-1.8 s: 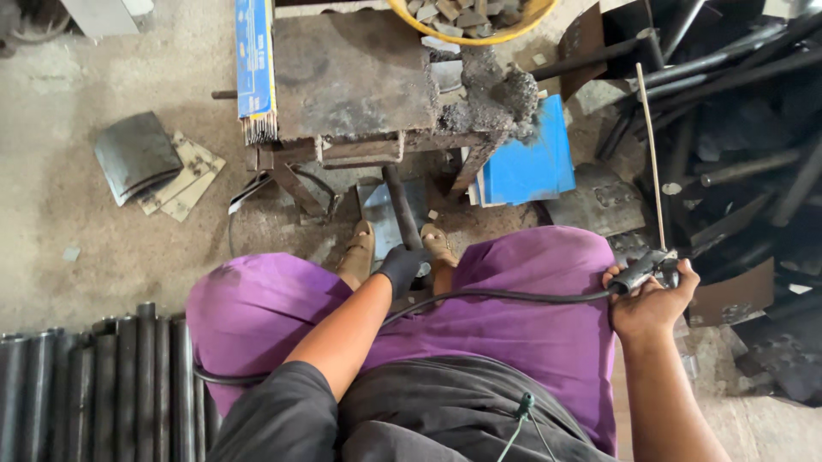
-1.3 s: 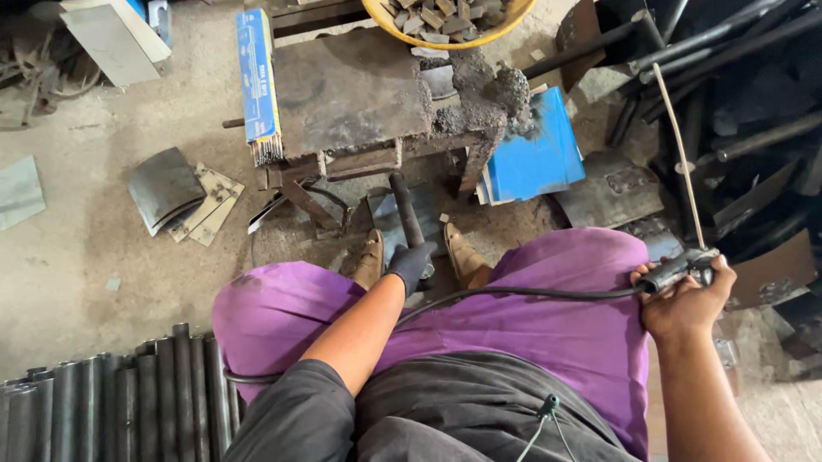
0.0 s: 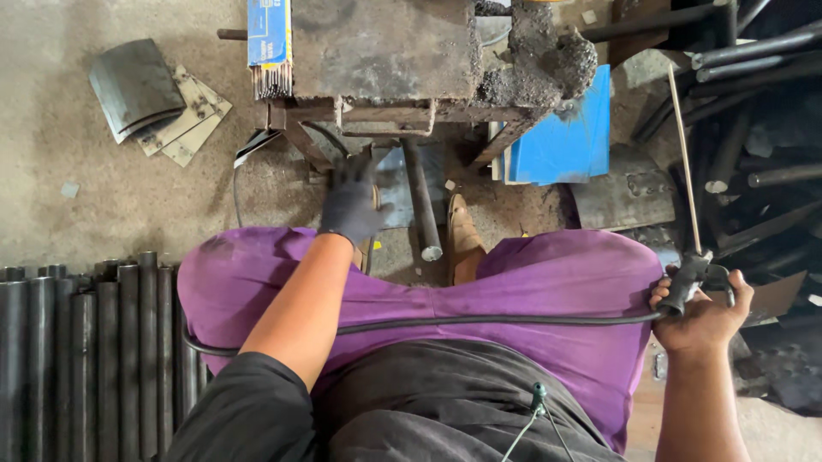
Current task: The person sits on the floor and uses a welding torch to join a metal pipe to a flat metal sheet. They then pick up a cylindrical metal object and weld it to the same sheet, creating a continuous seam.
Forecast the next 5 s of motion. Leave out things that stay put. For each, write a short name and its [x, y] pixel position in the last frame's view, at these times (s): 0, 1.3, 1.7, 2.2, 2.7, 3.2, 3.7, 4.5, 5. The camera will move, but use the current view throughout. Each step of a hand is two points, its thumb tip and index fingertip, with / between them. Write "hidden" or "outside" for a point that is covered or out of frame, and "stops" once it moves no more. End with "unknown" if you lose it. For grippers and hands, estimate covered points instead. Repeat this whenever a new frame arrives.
metal pipe with attached square plate: [419, 195] [442, 191] [469, 185] [506, 167] outside [437, 15] [406, 10] stops
welding electrode holder with rod and cable: [687, 281] [718, 323] [720, 321] [708, 315] [707, 301] [732, 308] [756, 174] [666, 153] [722, 166]
left hand: [392, 207]/[375, 150] [445, 183]/[446, 165] [507, 135]/[484, 108] outside outside [428, 20]/outside [400, 83]/[362, 61] outside [512, 42]/[508, 32]
right hand: [739, 276]/[678, 273] [774, 331]/[706, 307] [778, 333]/[708, 302] [771, 329]/[716, 300] [763, 313]/[714, 285] [796, 316]/[734, 290] [816, 173]/[751, 152] [701, 145]/[658, 142] [728, 138]/[719, 147]

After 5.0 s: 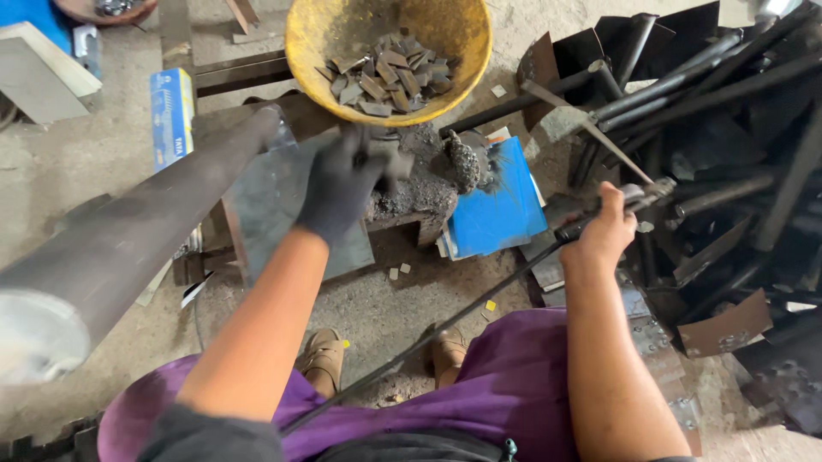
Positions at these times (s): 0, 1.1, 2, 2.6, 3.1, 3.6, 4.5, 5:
welding electrode holder with rod and cable: [614, 209] [595, 234] [493, 189] hidden hidden hidden hidden hidden
small flat metal piece: [389, 159] [274, 262] hidden hidden hidden hidden hidden hidden
left hand: [384, 159]/[382, 149] [278, 269]/[278, 269] [307, 169]/[296, 162] [308, 170]/[300, 166] [312, 168]/[310, 165] [274, 173]/[283, 156] stops
right hand: [608, 185]/[608, 192] [590, 206]/[584, 214] [465, 216]/[453, 195] unknown

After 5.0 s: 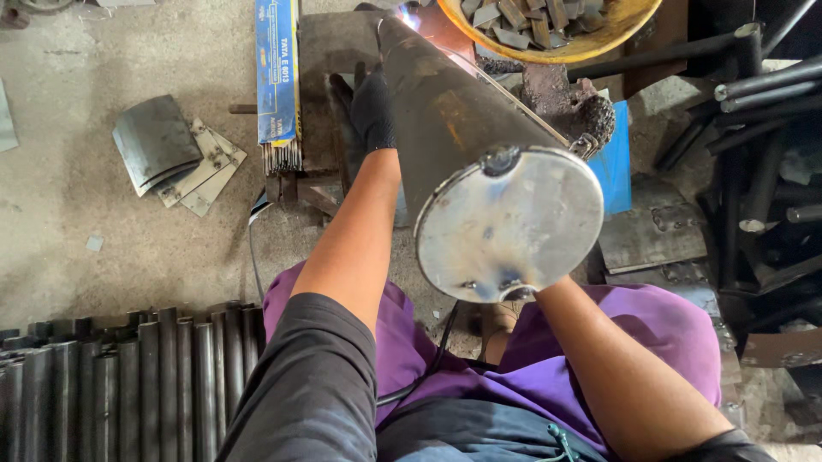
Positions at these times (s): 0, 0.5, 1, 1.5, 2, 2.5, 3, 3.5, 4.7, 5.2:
left hand: [339, 78]/[360, 52] [350, 74]/[361, 48] [336, 76]/[365, 56] [338, 84]/[358, 61] [458, 133]/[459, 105] [421, 95]/[413, 70] [418, 92]/[411, 68] [450, 127]/[459, 106] [382, 93]/[356, 58] [381, 86]/[351, 53]

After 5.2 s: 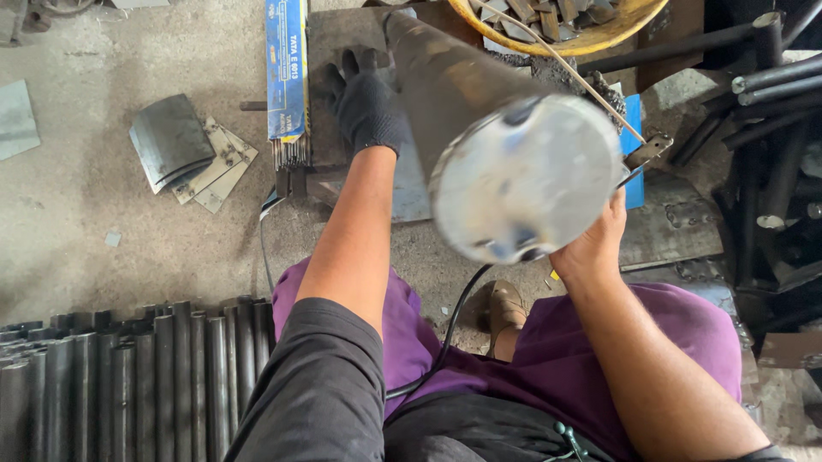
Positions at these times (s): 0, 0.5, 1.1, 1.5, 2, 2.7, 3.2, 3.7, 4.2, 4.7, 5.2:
metal pipe with attached square plate: [450, 87] [413, 98] [566, 174] [666, 199] [568, 159] [570, 159] [604, 169] [606, 169] [541, 148] [536, 145] [523, 140]
welding electrode holder with rod and cable: [632, 167] [613, 179] [588, 152] [565, 155] [557, 159] [560, 168] [538, 181] [534, 186] [542, 180] stops
left hand: [396, 82]/[367, 49] [388, 79]/[370, 42] [425, 89]/[416, 50] [444, 97]/[432, 55] [426, 97]/[413, 55] [427, 90]/[418, 54] [438, 83]/[416, 49] [439, 82]/[425, 56] [424, 87]/[412, 48] [426, 84]/[405, 37] [419, 85]/[400, 43]
right hand: [591, 179]/[591, 155] [586, 178]/[620, 156] [536, 185]/[606, 124] [517, 184]/[579, 132] [510, 184]/[572, 134] [523, 181]/[562, 149] [497, 204]/[553, 159] [492, 207]/[547, 161] [501, 201]/[543, 163] stops

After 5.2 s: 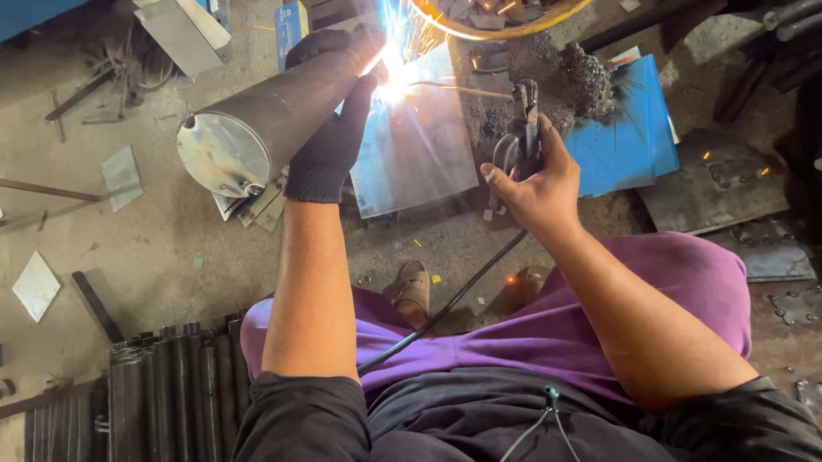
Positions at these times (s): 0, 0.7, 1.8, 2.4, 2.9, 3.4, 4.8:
metal pipe with attached square plate: [319, 90] [315, 93] [312, 97] [308, 96] [309, 93] [308, 89] [381, 47]
welding electrode holder with rod and cable: [525, 139] [523, 138] [522, 137] [526, 132] [525, 129] [528, 125] [468, 203]
left hand: [374, 81]/[346, 50] [367, 87]/[349, 66] [368, 87]/[341, 56] [371, 72]/[342, 43] [369, 77]/[342, 40] [365, 72]/[339, 45] [399, 195]/[398, 210]
right hand: [485, 169]/[522, 121] [484, 169]/[523, 123] [486, 169]/[521, 119] [487, 161]/[528, 115] [487, 162]/[518, 118] [489, 158]/[524, 111] [448, 240]/[466, 171]

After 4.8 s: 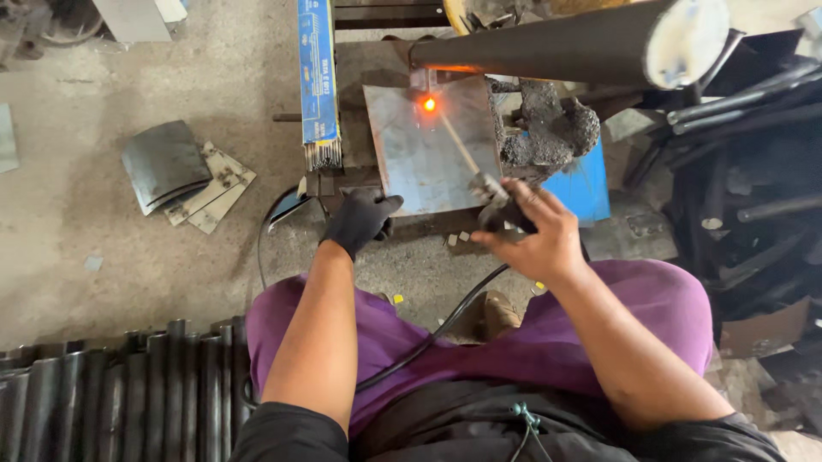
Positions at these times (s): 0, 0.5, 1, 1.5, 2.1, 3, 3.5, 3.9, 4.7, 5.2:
metal pipe with attached square plate: [495, 58] [444, 40] stops
welding electrode holder with rod and cable: [503, 204] [429, 205] [424, 192] [421, 200] [426, 196] [428, 197] stops
small flat metal piece: [423, 81] [394, 74] hidden hidden hidden hidden hidden hidden hidden hidden
left hand: [400, 200]/[392, 215] [418, 202]/[410, 217] [425, 202]/[414, 219] [413, 212]/[432, 202] [426, 224]/[429, 207] [426, 226]/[420, 225] stops
right hand: [476, 236]/[509, 177] [417, 236]/[430, 180] [415, 225]/[430, 170] [419, 228]/[419, 179] [428, 225]/[425, 179] [426, 225]/[428, 176] [432, 224]/[434, 182] [428, 225]/[430, 176] [430, 226]/[433, 183] [431, 228]/[437, 178]

